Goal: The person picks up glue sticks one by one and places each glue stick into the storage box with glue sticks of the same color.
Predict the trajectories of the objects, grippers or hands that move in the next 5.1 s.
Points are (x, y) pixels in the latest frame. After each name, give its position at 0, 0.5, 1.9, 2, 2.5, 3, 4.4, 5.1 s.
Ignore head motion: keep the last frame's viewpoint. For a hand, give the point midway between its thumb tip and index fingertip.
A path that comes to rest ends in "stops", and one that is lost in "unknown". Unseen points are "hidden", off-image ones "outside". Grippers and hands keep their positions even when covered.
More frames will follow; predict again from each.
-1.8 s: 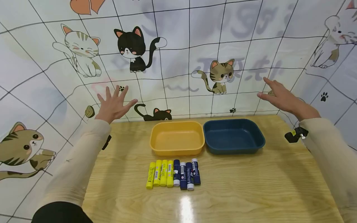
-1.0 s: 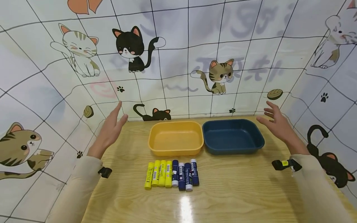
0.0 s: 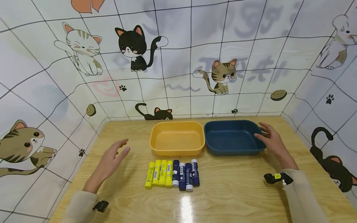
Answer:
yellow glue stick: (150, 175) (150, 175) (150, 175) (150, 175) (150, 175) (148, 176) (148, 151) (154, 138)
left hand: (130, 145) (135, 154) (153, 165) (154, 166) (155, 167) (155, 169) (152, 145) (158, 132)

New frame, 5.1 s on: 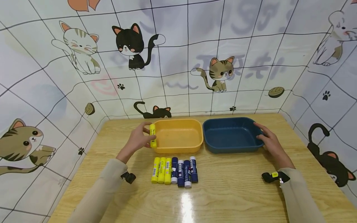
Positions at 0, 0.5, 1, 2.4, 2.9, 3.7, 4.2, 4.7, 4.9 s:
yellow glue stick: (153, 136) (158, 132) (163, 135) (159, 140) stops
left hand: (156, 130) (161, 127) (166, 133) (166, 130) (158, 131) (156, 153) (157, 160) (158, 162) (159, 162)

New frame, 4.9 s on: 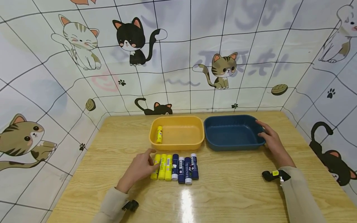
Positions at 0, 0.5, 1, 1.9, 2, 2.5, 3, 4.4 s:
yellow glue stick: (156, 167) (153, 166) (153, 153) (162, 127) (162, 128) (163, 131) (166, 130) (167, 135)
left hand: (160, 159) (160, 159) (158, 146) (168, 122) (169, 123) (170, 127) stops

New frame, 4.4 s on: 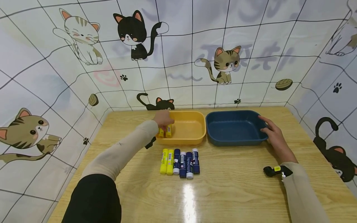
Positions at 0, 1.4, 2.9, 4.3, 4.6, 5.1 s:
yellow glue stick: (164, 161) (164, 161) (163, 162) (163, 133) (165, 125) (167, 118)
left hand: (173, 123) (163, 138) (167, 155) (168, 128) (171, 119) (173, 113)

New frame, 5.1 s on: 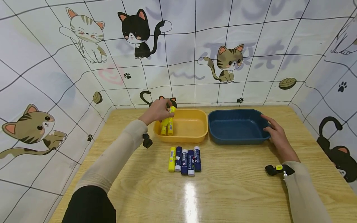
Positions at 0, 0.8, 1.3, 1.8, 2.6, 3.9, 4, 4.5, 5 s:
yellow glue stick: (169, 116) (175, 122) (178, 125) stops
left hand: (175, 111) (179, 118) (180, 117) (182, 121) (182, 122) (176, 130) (175, 134) (173, 149) (175, 154)

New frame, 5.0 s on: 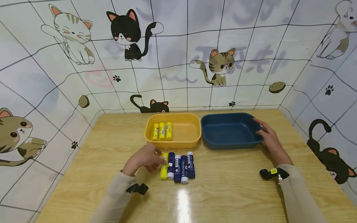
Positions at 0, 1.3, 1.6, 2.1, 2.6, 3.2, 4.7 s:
yellow glue stick: (164, 166) (160, 164) (160, 164) (163, 157) (166, 148) (166, 133) (179, 131)
left hand: (167, 160) (168, 159) (168, 159) (169, 150) (170, 141) (170, 126) (182, 131)

